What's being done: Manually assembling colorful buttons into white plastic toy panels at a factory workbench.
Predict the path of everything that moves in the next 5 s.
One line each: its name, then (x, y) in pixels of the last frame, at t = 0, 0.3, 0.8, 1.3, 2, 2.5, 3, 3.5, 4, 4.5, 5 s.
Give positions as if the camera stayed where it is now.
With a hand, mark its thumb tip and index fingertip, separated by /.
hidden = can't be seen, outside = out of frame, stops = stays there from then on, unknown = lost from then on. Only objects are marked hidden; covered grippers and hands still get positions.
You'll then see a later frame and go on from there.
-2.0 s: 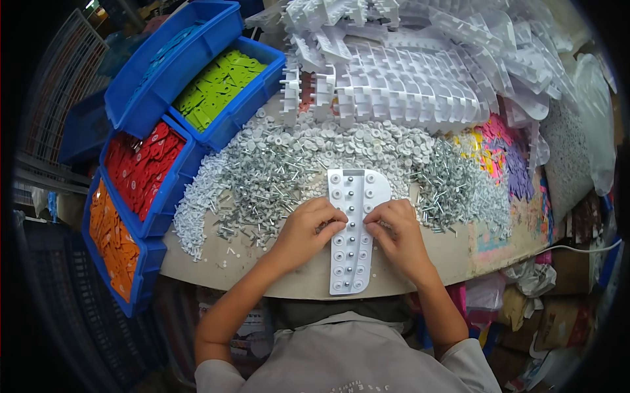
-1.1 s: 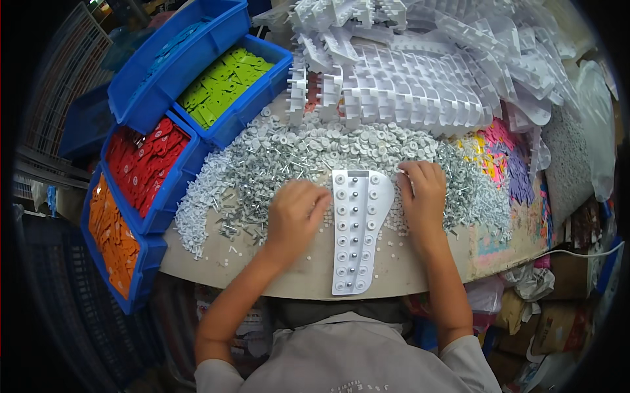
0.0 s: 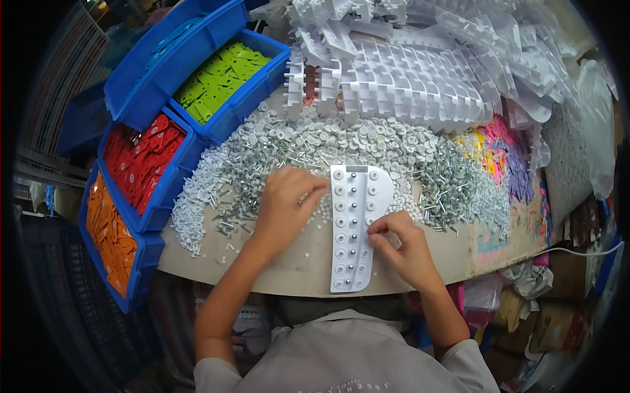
left hand: (322, 194)/(322, 188) (341, 244)/(341, 239) (341, 243)/(339, 238) (336, 232)/(335, 229) (304, 145)/(298, 141) (336, 237)/(339, 231) (343, 257)/(339, 253) (340, 254)/(339, 247) (328, 154)/(329, 150) (328, 154)/(329, 152) (338, 267)/(341, 260)
right hand: (376, 235)/(377, 230) (371, 239)/(374, 234) (370, 240)/(372, 236) (370, 240)/(372, 237) (401, 179)/(402, 176) (401, 205)/(402, 200) (368, 256)/(370, 251) (368, 257)/(369, 252) (408, 214)/(405, 209) (397, 170)/(394, 165) (383, 260)/(382, 256)

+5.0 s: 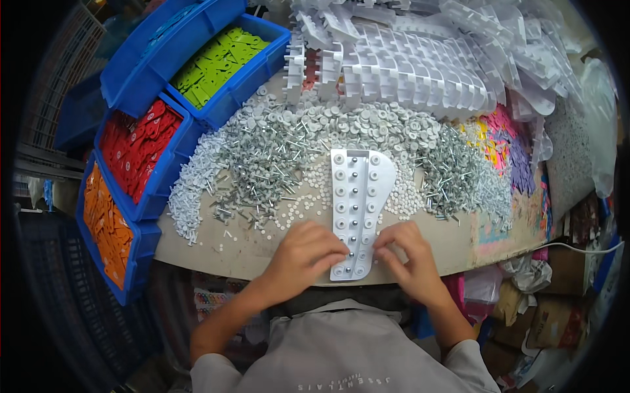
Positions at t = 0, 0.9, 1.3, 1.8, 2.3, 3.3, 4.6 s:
left hand: (338, 255)/(341, 248) (324, 201)/(319, 200) (312, 130)/(308, 126) (313, 130)/(310, 128) (339, 249)/(341, 243) (335, 268)/(334, 263) (111, 240)/(109, 237)
right hand: (384, 248)/(383, 244) (371, 255)/(372, 251) (406, 200)/(406, 196) (403, 158)/(407, 154) (411, 178)/(414, 175) (366, 272)/(364, 265) (145, 153)/(140, 151)

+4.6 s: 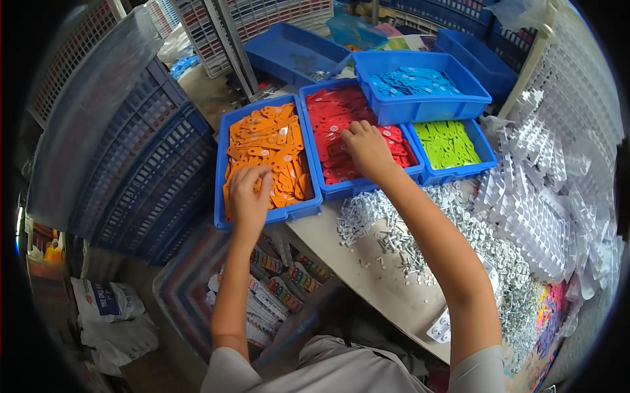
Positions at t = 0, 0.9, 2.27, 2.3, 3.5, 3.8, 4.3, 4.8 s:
orange xylophone bar: hidden (387, 219) (477, 269) stops
red xylophone bar: hidden (492, 260) (472, 277) stops
blue xylophone bar: hidden hidden hidden hidden hidden hidden (402, 69) (473, 146)
green xylophone bar: hidden hidden hidden hidden hidden hidden (442, 142) (492, 197)
left hand: (269, 175)/(267, 170) (379, 220)/(385, 222) (474, 262)/(471, 258) (474, 262)/(471, 258) (392, 104)/(396, 101) (404, 89)/(403, 88) (403, 65)/(400, 66) (450, 141)/(444, 134)
right hand: (348, 146)/(346, 141) (493, 259)/(498, 245) (475, 280)/(504, 267) (475, 280)/(504, 267) (437, 155)/(447, 142) (421, 150)/(433, 146) (451, 142)/(453, 145) (486, 200)/(480, 201)

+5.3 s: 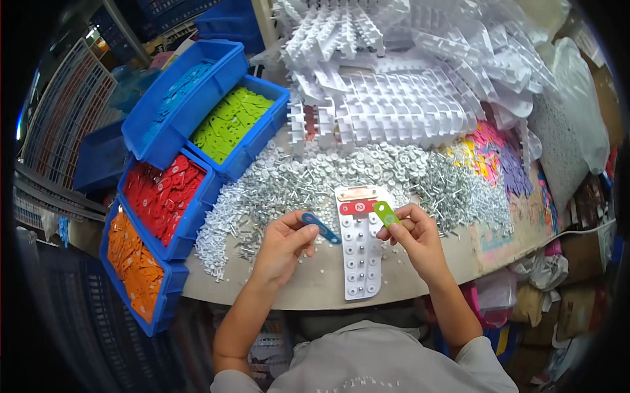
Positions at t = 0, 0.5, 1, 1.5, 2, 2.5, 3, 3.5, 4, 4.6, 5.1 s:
blue xylophone bar: (321, 228) (341, 227) (358, 219) stops
green xylophone bar: (387, 215) (373, 234) (362, 236) stops
salmon xylophone bar: hidden hidden hidden hidden hidden hidden hidden hidden (299, 169) (336, 242) (359, 247)
yellow xylophone bar: hidden hidden hidden hidden hidden hidden hidden hidden (488, 171) (438, 226) (398, 253)
left hand: (313, 225)/(315, 219) (329, 230)/(333, 222) (341, 221)/(338, 218) (353, 222)/(346, 221) (302, 167)/(305, 157) (299, 154)/(299, 140) (294, 148)/(290, 126) (300, 150)/(297, 133) (292, 157)/(297, 166) (343, 242)/(339, 237) (361, 249)/(357, 248)
right hand: (391, 224)/(390, 220) (380, 236)/(382, 232) (365, 236)/(374, 225) (366, 236)/(384, 216) (398, 241)/(402, 243) (389, 241)/(393, 243) (402, 237)/(406, 241) (487, 167)/(492, 168) (490, 172)/(496, 174) (441, 224)/(440, 222) (402, 255)/(398, 245)

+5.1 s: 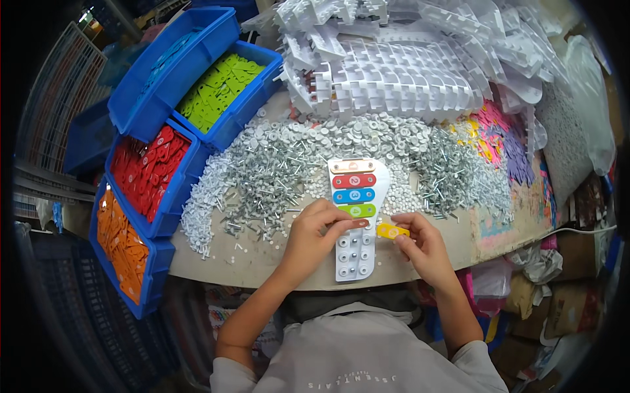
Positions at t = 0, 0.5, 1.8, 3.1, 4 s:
yellow xylophone bar: (393, 232) (373, 237) (355, 241) stops
left hand: (353, 226)/(349, 224) (353, 223)/(346, 209) (318, 251)/(314, 241) (340, 256)/(321, 229) (313, 253)/(307, 237)
right hand: (397, 234)/(393, 223) (386, 237)/(385, 234) (490, 159)/(493, 158) (364, 256)/(369, 248) (520, 185)/(523, 183)

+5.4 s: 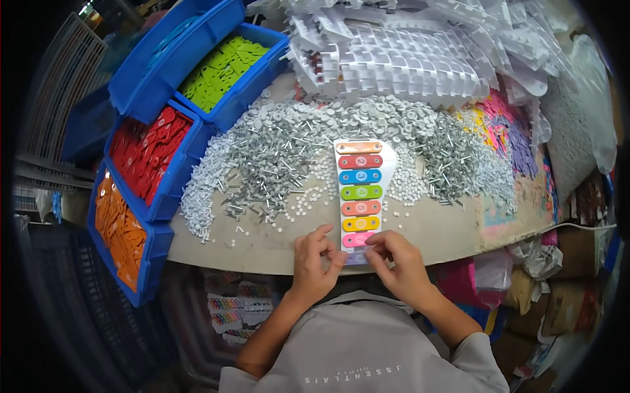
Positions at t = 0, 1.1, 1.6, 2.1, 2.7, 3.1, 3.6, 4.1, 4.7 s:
left hand: (341, 250)/(329, 225) (213, 191)/(209, 194) (216, 188)/(212, 188) (256, 187)/(254, 175) (334, 148)/(335, 147) (345, 143)/(341, 147) (351, 144)/(339, 152) (292, 184)/(292, 183) (222, 177)/(219, 174)
right hand: (370, 253)/(371, 243) (398, 233)/(399, 240) (496, 208)/(499, 204) (462, 179)/(461, 182) (380, 143)/(381, 147) (380, 141)/(385, 145) (377, 147)/(386, 158) (500, 180)/(502, 178) (495, 195)/(499, 191)

